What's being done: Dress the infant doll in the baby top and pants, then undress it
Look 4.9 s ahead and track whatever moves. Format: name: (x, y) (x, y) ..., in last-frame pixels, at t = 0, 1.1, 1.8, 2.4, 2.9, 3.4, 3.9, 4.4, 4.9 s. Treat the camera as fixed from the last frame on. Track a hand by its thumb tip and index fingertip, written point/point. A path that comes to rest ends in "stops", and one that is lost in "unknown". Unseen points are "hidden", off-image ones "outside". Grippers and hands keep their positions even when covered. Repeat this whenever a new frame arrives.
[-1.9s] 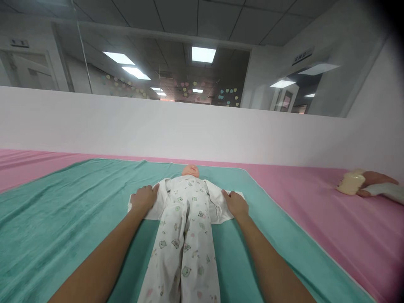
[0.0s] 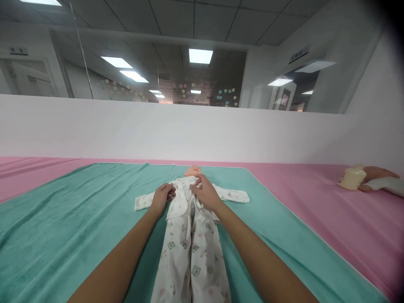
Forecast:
left hand: (172, 185)/(173, 190) (189, 193)/(193, 184) (195, 195)/(202, 192) (186, 180)/(191, 178) (193, 177)/(194, 179) (193, 176)/(195, 177) (193, 174)/(193, 175) (191, 176)/(191, 171) (192, 179)/(193, 174)
right hand: (191, 185)/(193, 179) (195, 173)/(193, 169) (201, 170)/(200, 172) (200, 176)/(202, 183) (203, 176)/(202, 179) (200, 172)/(199, 177) (196, 175)/(193, 179) (196, 179)/(197, 176) (197, 179)/(198, 176)

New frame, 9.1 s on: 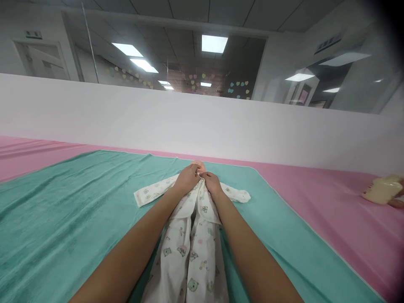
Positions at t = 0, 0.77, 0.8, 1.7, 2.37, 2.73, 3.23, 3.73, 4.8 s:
left hand: (194, 175)/(200, 169) (190, 173)/(198, 167) (190, 173)/(198, 167) (191, 183)/(199, 181) (191, 186)/(199, 175) (190, 184)/(197, 175) (191, 177)/(194, 176) (197, 173)/(196, 176) unknown
right hand: (201, 175)/(200, 177) (204, 176)/(200, 169) (204, 176)/(200, 170) (195, 190)/(198, 182) (201, 194)/(195, 186) (200, 193)/(194, 184) (199, 193)/(194, 185) (198, 193)/(194, 184) (200, 193)/(199, 184)

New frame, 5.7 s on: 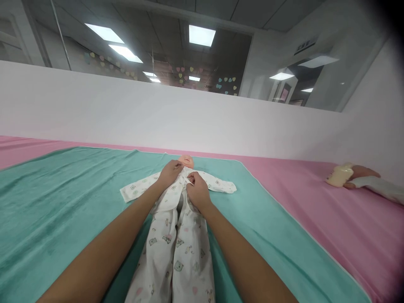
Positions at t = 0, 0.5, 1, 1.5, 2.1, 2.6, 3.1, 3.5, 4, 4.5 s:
left hand: (182, 166)/(183, 167) (183, 181)/(185, 177) (183, 177)/(183, 177) (185, 177)/(184, 179) (181, 178)/(181, 181) (182, 177)/(182, 178) (182, 177)/(182, 180) (183, 177)/(183, 182) (180, 181)/(181, 183) (180, 179)/(181, 175)

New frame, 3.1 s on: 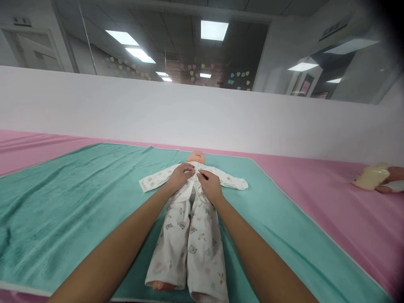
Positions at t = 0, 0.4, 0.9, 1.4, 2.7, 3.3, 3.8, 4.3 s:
left hand: (195, 171)/(195, 174) (196, 170)/(195, 175) (193, 174)/(194, 176) (193, 173)/(194, 169) (190, 179)/(193, 178) (197, 185)/(193, 185) (195, 180)/(197, 182) (196, 180)/(197, 182)
right hand: (200, 174)/(196, 172) (197, 177)/(193, 173) (197, 178)/(196, 171) (200, 174)/(196, 174) (203, 189)/(198, 179) (207, 187)/(201, 187) (204, 186)/(202, 185) (201, 185)/(199, 184)

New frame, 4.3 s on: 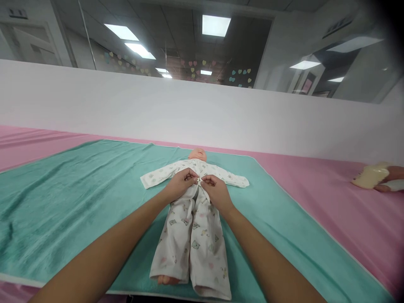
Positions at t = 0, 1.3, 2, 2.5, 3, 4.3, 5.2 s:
left hand: (199, 177)/(199, 179) (195, 185)/(199, 179) (193, 185)/(195, 180) (193, 183)/(194, 182) (194, 182)/(198, 179) stops

